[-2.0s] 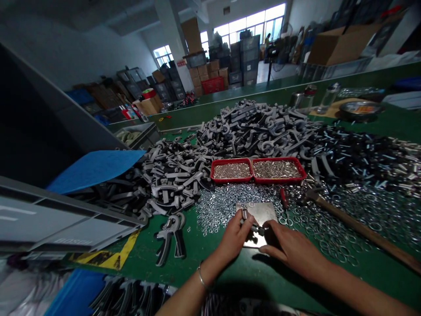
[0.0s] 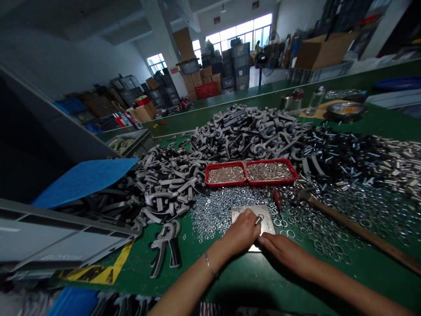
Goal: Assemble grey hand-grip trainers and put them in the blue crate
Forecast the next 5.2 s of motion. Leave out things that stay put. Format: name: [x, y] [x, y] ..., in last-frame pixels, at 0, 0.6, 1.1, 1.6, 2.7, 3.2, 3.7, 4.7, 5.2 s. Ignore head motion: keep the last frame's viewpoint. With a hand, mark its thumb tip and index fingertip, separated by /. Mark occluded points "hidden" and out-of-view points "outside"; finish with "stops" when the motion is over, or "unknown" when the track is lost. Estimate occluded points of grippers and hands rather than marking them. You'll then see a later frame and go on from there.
grey hand-grip trainer body: [253, 231] [248, 220] [248, 220] [251, 222] [250, 223] [273, 218] [266, 226] [259, 252] [262, 258]
wooden-handled hammer: [345, 222] [338, 214] [342, 217] [303, 231] [296, 220] [303, 229] stops
steel spring with bolt: [259, 220] [256, 214] [256, 214] hidden [257, 219] [285, 228] [274, 214] [258, 228] [260, 233]
left hand: [260, 226]/[260, 227] [258, 172]/[261, 175] [245, 194]/[247, 193] [249, 211]/[246, 216] [259, 234]/[243, 206] [225, 171]/[225, 164] [221, 150]/[222, 151] [249, 230]/[252, 237] [251, 237]/[253, 237]
right hand: [258, 237]/[261, 250] [331, 222]/[330, 220] [339, 225]/[346, 224] [294, 231]/[295, 233] [286, 221]/[279, 205] [291, 234]/[281, 221] [272, 221]/[268, 222] [258, 234]/[260, 240] [258, 239]/[262, 247]

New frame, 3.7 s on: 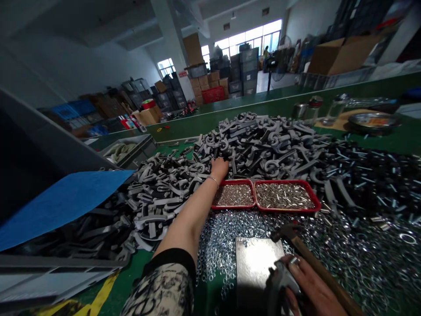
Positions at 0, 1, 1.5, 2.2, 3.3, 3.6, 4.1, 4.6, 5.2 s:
grey hand-grip trainer body: [282, 279] outside outside outside [268, 288] [268, 288] [268, 288] [268, 286] [270, 289]
grey hooked grip handle: hidden [250, 310] [251, 307] outside [249, 275] [249, 275] [249, 275] [255, 270] [256, 261]
steel spring with bolt: [293, 262] [273, 285] [274, 293] hidden hidden hidden hidden hidden hidden
left hand: [226, 163]/[227, 163] [261, 293]/[264, 296] [264, 305]/[264, 294] outside/[262, 297] [275, 196]/[275, 197] [273, 194]/[274, 195] [271, 241]/[270, 238] [261, 268]/[258, 273] [271, 307]/[268, 275]
right hand: [293, 278]/[285, 271] [274, 298]/[274, 305] [273, 304]/[278, 315] outside [283, 199]/[285, 192] [287, 194]/[286, 193] [294, 190]/[288, 188] [295, 286]/[292, 296] [275, 259]/[275, 259]

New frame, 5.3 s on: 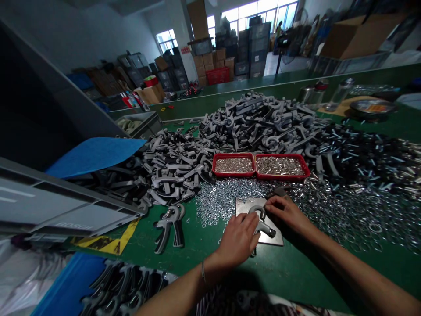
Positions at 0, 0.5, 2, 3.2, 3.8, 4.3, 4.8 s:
grey hand-grip trainer body: [262, 226] [261, 226] [254, 218] [248, 217] stops
grey hooked grip handle: [253, 211] [252, 211] [262, 228] stops
wooden-handled hammer: [312, 227] [312, 227] [341, 216] [338, 225] stops
small red-handled tool: hidden hidden [283, 193] [264, 195] [265, 178] [274, 194] [274, 194]
left hand: [260, 235]/[260, 218] [261, 236]/[260, 217] [254, 218]/[247, 198] [251, 225]/[245, 212] [251, 224]/[245, 212] [228, 168]/[229, 168] [222, 162]/[224, 162]
right hand: [266, 206]/[266, 208] [266, 208]/[265, 210] [319, 196]/[320, 205] [257, 195]/[258, 199] [260, 177]/[255, 186] [276, 177]/[278, 176] [245, 166]/[246, 167]

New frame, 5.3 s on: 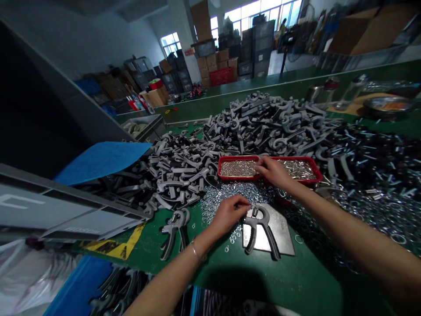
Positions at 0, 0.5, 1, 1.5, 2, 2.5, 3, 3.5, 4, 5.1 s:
wooden-handled hammer: [349, 232] [349, 232] [349, 232] [349, 232] [349, 232] [349, 232] [349, 232] [349, 232] [349, 232] [299, 235]
left hand: [250, 205]/[251, 203] [261, 220]/[258, 221] [259, 221]/[258, 220] [251, 214]/[253, 216] [257, 220]/[254, 221] [255, 227]/[260, 219] [253, 220]/[252, 220] [256, 221]/[254, 220] [276, 244]/[277, 246] [237, 209]/[239, 214]
right hand: [256, 168]/[257, 168] [276, 205]/[277, 210] [279, 226]/[280, 230] [260, 219]/[261, 222] [269, 228]/[257, 222] [275, 232]/[273, 231] [274, 227]/[274, 229] [282, 225]/[283, 230] [290, 239]/[288, 246] [280, 230]/[280, 234]

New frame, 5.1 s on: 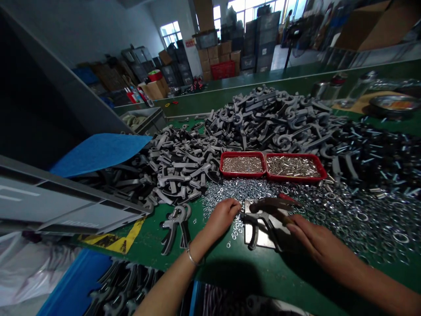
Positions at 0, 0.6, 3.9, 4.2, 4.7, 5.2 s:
wooden-handled hammer: [304, 233] hidden [322, 249] stops
grey hand-grip trainer body: hidden hidden [233, 247] [229, 251] [233, 239] [245, 244]
steel spring with bolt: hidden hidden [359, 214] [273, 238] [267, 244] [276, 247]
left hand: [240, 206]/[242, 211] [256, 198]/[256, 202] [222, 244]/[230, 241] [221, 249]/[229, 247] [259, 241]/[259, 231] [272, 250]/[268, 237]

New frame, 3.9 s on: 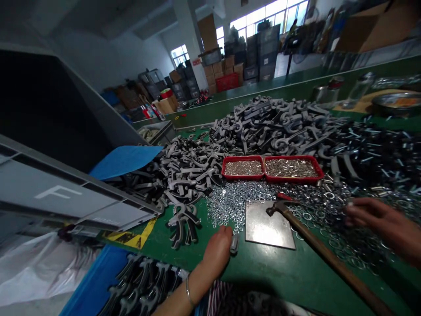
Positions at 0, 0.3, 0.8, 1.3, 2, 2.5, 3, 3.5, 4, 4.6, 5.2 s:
grey hand-grip trainer body: [234, 243] [229, 247] [230, 232] [240, 235] [243, 227] [249, 226] [240, 229] [250, 215] [257, 218] [262, 216] [262, 216]
steel spring with bolt: [349, 209] [265, 230] [260, 236] [267, 238] [280, 223] [264, 227] [232, 218] [243, 209] [249, 210] [252, 205] [252, 205]
left hand: [223, 240]/[230, 238] [222, 245]/[230, 244] [252, 233]/[253, 225] [263, 240]/[261, 230] [247, 235]/[249, 217] [252, 233]/[250, 217] [240, 218]/[244, 224] [251, 208]/[255, 211] [256, 208]/[261, 211] [263, 204]/[265, 212] [261, 203]/[267, 206]
right hand: [339, 206]/[331, 209] [266, 233]/[261, 229] [262, 233]/[261, 234] [270, 238]/[268, 235] [279, 227]/[276, 221] [264, 227]/[264, 222] [260, 203]/[261, 206] [262, 214]/[259, 220] [266, 225]/[262, 218] [350, 177]/[367, 184] [289, 222]/[289, 213]

